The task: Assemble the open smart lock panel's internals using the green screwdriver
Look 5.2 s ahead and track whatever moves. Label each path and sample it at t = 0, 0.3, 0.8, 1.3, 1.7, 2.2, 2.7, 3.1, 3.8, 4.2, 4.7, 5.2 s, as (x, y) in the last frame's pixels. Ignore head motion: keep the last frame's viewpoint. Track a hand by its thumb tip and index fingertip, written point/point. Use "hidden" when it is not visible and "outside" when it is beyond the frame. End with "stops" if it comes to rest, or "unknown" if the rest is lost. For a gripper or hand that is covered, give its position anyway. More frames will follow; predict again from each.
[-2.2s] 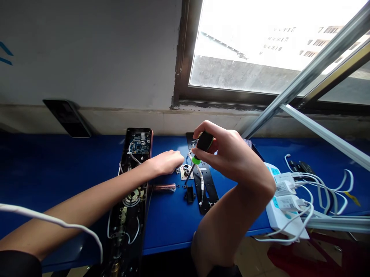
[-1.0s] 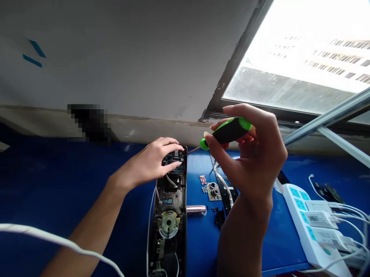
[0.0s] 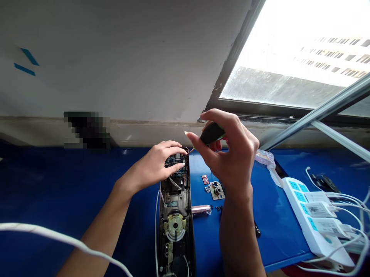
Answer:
right hand: (195, 135)/(199, 120) (200, 140)/(196, 126) (202, 143)/(197, 126) (201, 143)/(201, 115) (201, 143)/(201, 116) (203, 140)/(203, 119) (203, 141)/(203, 119) (203, 142)/(205, 119) (206, 143)/(208, 118) (204, 142)/(209, 118) (206, 140)/(208, 122) (208, 143)/(208, 123)

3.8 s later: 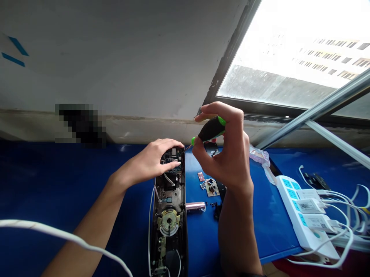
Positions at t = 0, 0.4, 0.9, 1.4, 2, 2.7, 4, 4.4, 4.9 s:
green and black screwdriver: (207, 132) (207, 132) (208, 133) (208, 132) (230, 131) (242, 159) (247, 168) (239, 157) (179, 148)
left hand: (181, 163)/(184, 146) (181, 163)/(185, 146) (181, 163)/(185, 146) (180, 158)/(182, 147) (179, 153)/(179, 153) (203, 178)/(205, 182) (203, 180)/(205, 183) (176, 165)/(179, 153) (158, 177)/(163, 161)
right hand: (199, 138)/(201, 112) (197, 138)/(201, 113) (200, 135)/(201, 116) (201, 138)/(200, 118) (216, 137)/(245, 113) (239, 166)/(235, 144) (244, 176)/(237, 160) (229, 166)/(252, 131) (174, 153)/(178, 131)

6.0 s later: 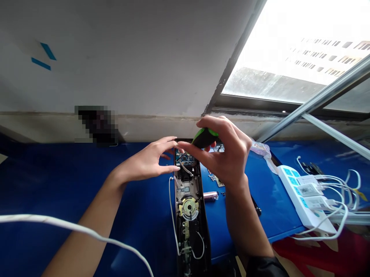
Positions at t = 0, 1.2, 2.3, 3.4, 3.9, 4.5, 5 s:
right hand: (182, 143)/(192, 129) (195, 149)/(184, 137) (191, 146)/(187, 130) (194, 146)/(189, 132) (193, 149)/(190, 128) (192, 145)/(188, 131) (195, 147)/(191, 126)

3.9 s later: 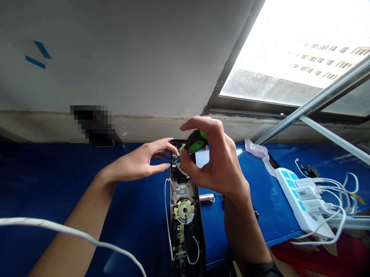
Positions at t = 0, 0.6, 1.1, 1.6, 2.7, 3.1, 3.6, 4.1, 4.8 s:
green and black screwdriver: (193, 143) (194, 144) (194, 142) (196, 142) (199, 141) (201, 141) (201, 141) (226, 132) (251, 145)
left hand: (173, 167)/(180, 155) (172, 168)/(180, 154) (172, 168)/(180, 153) (173, 167)/(180, 154) (172, 163)/(178, 151) (172, 162)/(178, 151) (172, 163)/(177, 153) (177, 162)/(178, 153) (198, 175)/(201, 178)
right hand: (187, 150)/(183, 129) (186, 146)/(181, 132) (189, 148)/(184, 127) (191, 148)/(185, 128) (187, 146)/(188, 128) (191, 145)/(189, 128) (197, 148)/(191, 126) (214, 140)/(233, 114) (246, 153)/(245, 124)

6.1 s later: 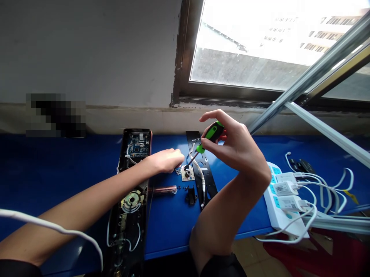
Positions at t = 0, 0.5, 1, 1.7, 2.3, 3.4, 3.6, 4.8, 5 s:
green and black screwdriver: (208, 138) (209, 139) (192, 140) (142, 148) (150, 162) (163, 174) (162, 175) (161, 183) (161, 183)
open smart lock panel with handle: (131, 201) (131, 201) (131, 201) (132, 206) (126, 197) (136, 177) (136, 179) (135, 176) (135, 176)
left hand: (170, 165)/(173, 170) (171, 164)/(172, 170) (164, 165)/(162, 172) (144, 185)/(139, 160) (143, 181)/(138, 152) (150, 162)/(150, 143) (153, 163)/(156, 151) (140, 169)/(131, 172) (135, 171)/(128, 175)
right hand: (206, 142)/(199, 125) (206, 143)/(199, 125) (192, 143)/(185, 125) (149, 151)/(144, 138) (154, 162)/(151, 152) (163, 178)/(163, 170) (162, 177)/(162, 168) (156, 158)/(158, 162) (155, 159)/(157, 164)

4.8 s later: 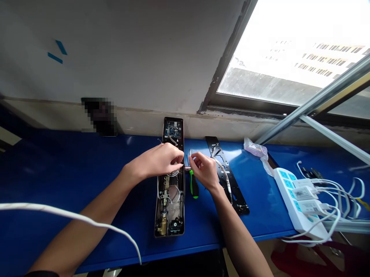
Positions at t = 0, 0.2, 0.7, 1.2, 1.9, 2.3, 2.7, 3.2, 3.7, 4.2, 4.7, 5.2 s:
green and black screwdriver: (193, 181) (193, 181) (193, 181) (193, 181) (193, 181) (193, 181) (193, 181) (193, 181) (193, 179) (194, 179) (197, 167) (198, 165)
open smart lock panel with handle: (171, 174) (171, 174) (171, 174) (171, 174) (171, 174) (171, 174) (171, 174) (171, 174) (171, 174) (171, 174) (169, 176) (166, 183)
left hand: (181, 166)/(174, 168) (177, 167)/(171, 171) (177, 170)/(172, 174) (173, 167)/(171, 172) (170, 163)/(168, 169) (169, 164)/(166, 169) (168, 165)/(166, 169) (169, 164)/(166, 168) (168, 163)/(166, 167) (167, 144)/(166, 140) (161, 150)/(167, 143) (159, 156)/(161, 151)
right hand: (190, 158)/(190, 162) (190, 158)/(190, 164) (190, 160)/(190, 166) (190, 162)/(189, 167) (189, 162)/(189, 167) (190, 162)/(190, 167) (189, 163)/(189, 168) (188, 163)/(189, 169) (191, 170)/(193, 171) (193, 175)/(195, 173) (194, 164)/(199, 164) (195, 162)/(200, 161)

